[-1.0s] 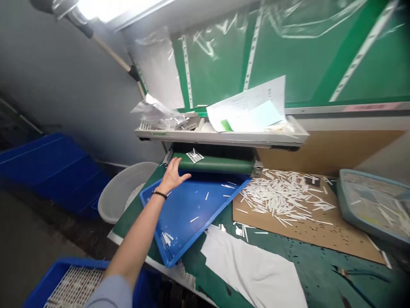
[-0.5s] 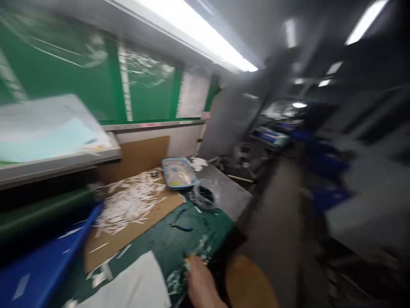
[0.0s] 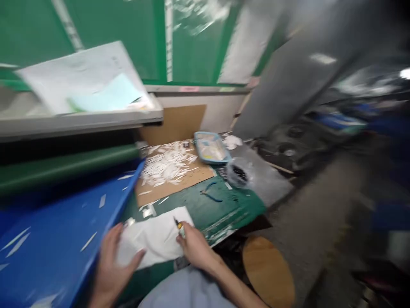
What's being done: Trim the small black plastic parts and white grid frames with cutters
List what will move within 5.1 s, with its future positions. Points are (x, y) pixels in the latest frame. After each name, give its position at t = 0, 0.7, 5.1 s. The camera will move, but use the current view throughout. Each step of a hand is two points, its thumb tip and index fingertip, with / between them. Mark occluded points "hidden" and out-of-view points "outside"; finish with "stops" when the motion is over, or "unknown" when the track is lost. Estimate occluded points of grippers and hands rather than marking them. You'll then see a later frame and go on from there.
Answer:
yellow-handled cutters with white wrapping: (181, 228) (153, 249) (199, 217)
right hand: (181, 240)/(178, 230) (154, 255)/(152, 250) outside

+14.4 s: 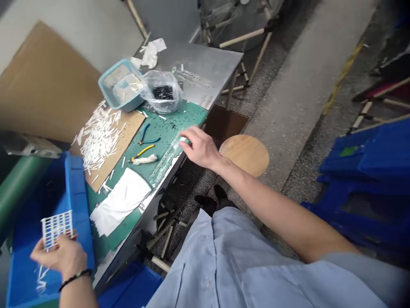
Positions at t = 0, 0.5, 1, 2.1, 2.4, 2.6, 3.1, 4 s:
white plastic grid frame: hidden (85, 233) (98, 222) (98, 217) stops
right hand: (183, 143)/(181, 139) (150, 150)/(149, 144) (153, 148)/(151, 144) (154, 147)/(151, 144) stops

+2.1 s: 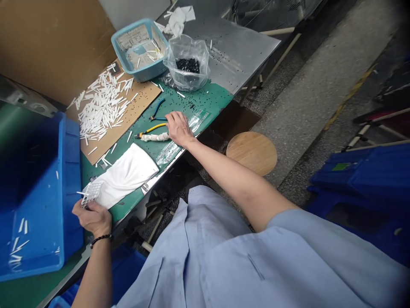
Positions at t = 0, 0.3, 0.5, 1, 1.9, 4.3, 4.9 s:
white plastic grid frame: (92, 192) (93, 193) (91, 194) (93, 193) (92, 194) hidden (121, 174)
right hand: (168, 123)/(165, 120) (168, 125)/(165, 120) (168, 125)/(165, 120) (167, 124)/(164, 120) (170, 123)/(165, 119) (176, 122)/(170, 120) (155, 138)/(144, 126)

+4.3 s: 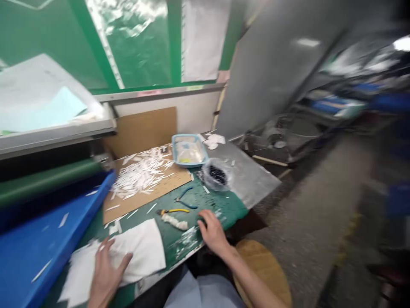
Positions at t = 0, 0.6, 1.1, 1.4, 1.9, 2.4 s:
yellow-handled cutters with white wrapping: (174, 217) (166, 219) (166, 230) (151, 250) stops
right hand: (200, 222)/(195, 216) (175, 224)/(169, 207) (167, 232)/(162, 230) (156, 254)/(148, 252) (148, 255)/(147, 253) (153, 253)/(149, 251)

